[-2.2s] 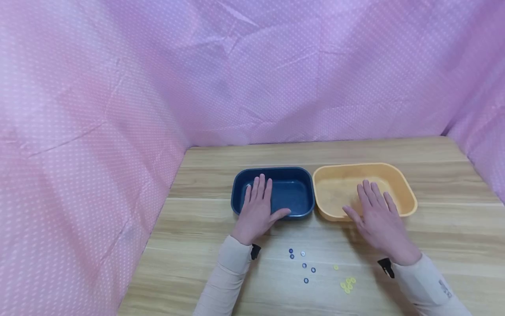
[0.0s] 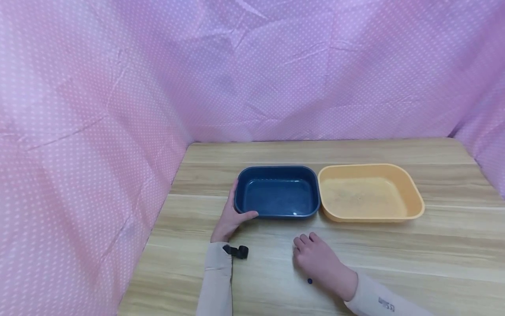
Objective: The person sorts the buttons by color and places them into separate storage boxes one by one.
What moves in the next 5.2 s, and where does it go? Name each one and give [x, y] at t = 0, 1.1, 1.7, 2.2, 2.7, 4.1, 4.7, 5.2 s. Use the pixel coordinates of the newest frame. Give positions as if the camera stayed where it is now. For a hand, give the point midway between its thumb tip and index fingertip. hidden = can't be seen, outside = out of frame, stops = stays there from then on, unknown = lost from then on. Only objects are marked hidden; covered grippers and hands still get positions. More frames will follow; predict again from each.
dark blue button: hidden hidden hidden [304, 206] [306, 190] [304, 204] stops
right hand: [301, 255] [296, 256] [301, 253] [305, 210] [310, 195] [292, 257] [300, 259] [304, 259]

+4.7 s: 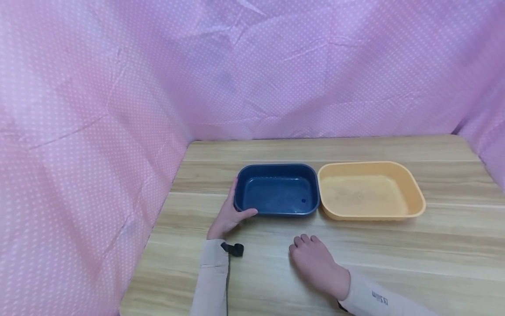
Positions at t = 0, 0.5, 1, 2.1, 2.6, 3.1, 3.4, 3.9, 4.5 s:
dark blue button: hidden hidden hidden hidden [290, 225] [298, 194] [298, 192] [298, 190] [296, 204]
right hand: [299, 257] [302, 257] [304, 255] [302, 252] [291, 229] [301, 204] [302, 200] stops

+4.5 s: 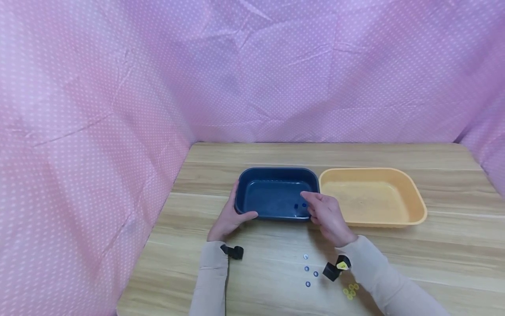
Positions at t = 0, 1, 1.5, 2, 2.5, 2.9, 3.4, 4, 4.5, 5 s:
shiny blue button: [305, 256] hidden hidden hidden hidden [297, 225] [304, 203] [305, 200] [304, 199] [301, 212]
right hand: [304, 201] [302, 256] [306, 259] [307, 259] [306, 256] [299, 227] [305, 202] stops

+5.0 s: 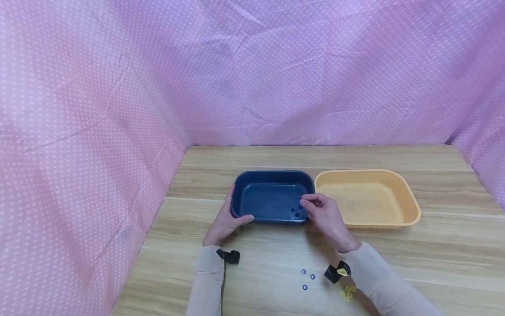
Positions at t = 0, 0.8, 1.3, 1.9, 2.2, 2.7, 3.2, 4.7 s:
dark blue button: [303, 271] hidden hidden hidden hidden hidden [294, 217] hidden
right hand: [302, 201] [301, 273] [306, 270] [306, 273] [302, 272] [305, 267] [296, 220] unknown

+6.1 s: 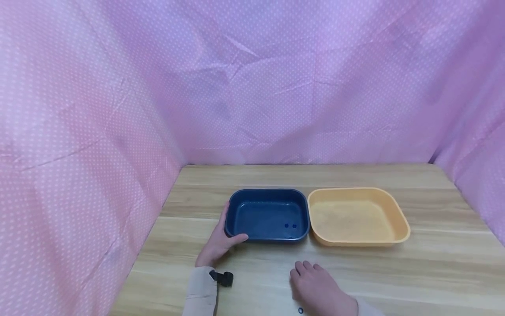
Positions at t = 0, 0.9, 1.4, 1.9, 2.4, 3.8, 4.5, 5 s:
dark blue button: [301, 311] hidden hidden [290, 275] [286, 220] [287, 214] [291, 229] [291, 229]

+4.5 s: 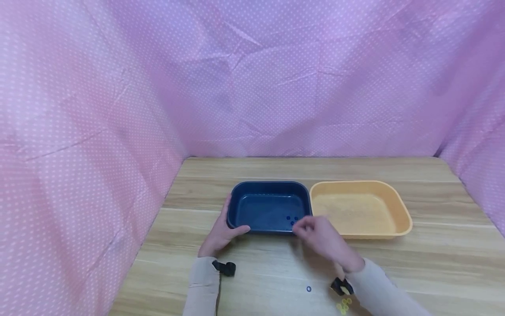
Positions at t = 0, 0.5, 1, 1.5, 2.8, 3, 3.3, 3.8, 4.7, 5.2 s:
dark blue button: [309, 289] [309, 289] [309, 289] hidden hidden hidden [306, 258] [303, 212] [300, 205] [298, 221]
right hand: [292, 235] [303, 286] [307, 278] [305, 290] [313, 286] [312, 284] [309, 263] [303, 215] [300, 208] [312, 200]

